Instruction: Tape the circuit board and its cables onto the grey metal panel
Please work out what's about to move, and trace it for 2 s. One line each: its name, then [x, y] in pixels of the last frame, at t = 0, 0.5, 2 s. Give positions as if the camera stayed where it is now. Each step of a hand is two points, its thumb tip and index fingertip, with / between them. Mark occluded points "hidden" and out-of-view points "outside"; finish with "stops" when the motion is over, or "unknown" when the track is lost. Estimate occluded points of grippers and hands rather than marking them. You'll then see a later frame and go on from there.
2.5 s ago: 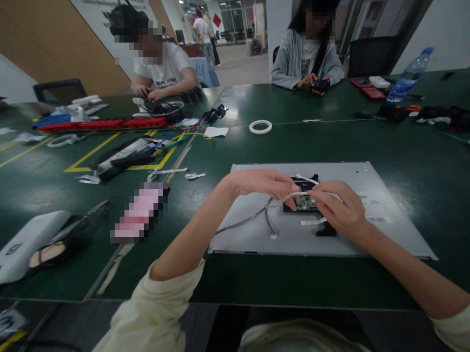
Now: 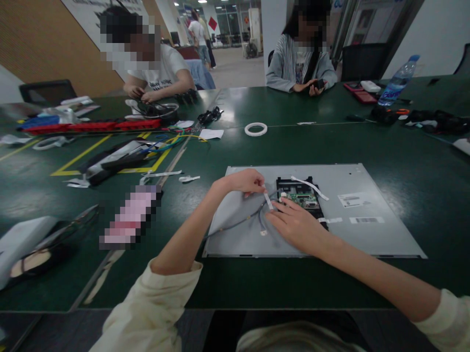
grey metal panel: [311, 210] [311, 210] [402, 187]
white tape strip: [268, 199] [268, 201] [346, 148]
left hand: [266, 194]/[258, 194] [263, 186]/[254, 189] [272, 180]/[264, 187]
right hand: [276, 225]/[268, 218] [274, 253]/[265, 243] [346, 166]/[349, 160]

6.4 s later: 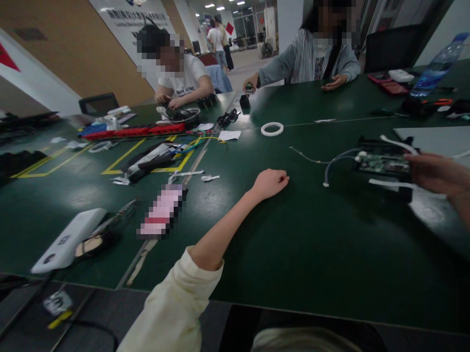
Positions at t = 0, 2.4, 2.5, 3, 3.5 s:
grey metal panel: [449, 181] [449, 181] [449, 181] [450, 163] [452, 170]
green circuit board in black bracket with cables: [384, 164] [315, 211] stops
white tape strip: hidden [429, 155] [418, 155] [433, 153] [450, 150]
left hand: [289, 179]/[282, 185] [305, 186]/[313, 180] stops
right hand: [396, 164]/[394, 161] [437, 153]/[436, 150] [429, 151]/[428, 149] [435, 162]/[456, 156] [420, 166]/[431, 156]

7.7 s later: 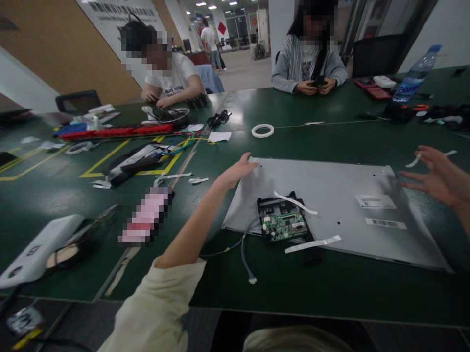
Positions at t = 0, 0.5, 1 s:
grey metal panel: [332, 209] [316, 208] [310, 210]
white tape strip: [424, 154] [398, 155] [390, 157]
left hand: [259, 164]/[250, 153] [250, 176]/[238, 163] [245, 182]/[233, 168]
right hand: [419, 157]/[420, 146] [399, 157]/[399, 145] [390, 160]/[390, 147]

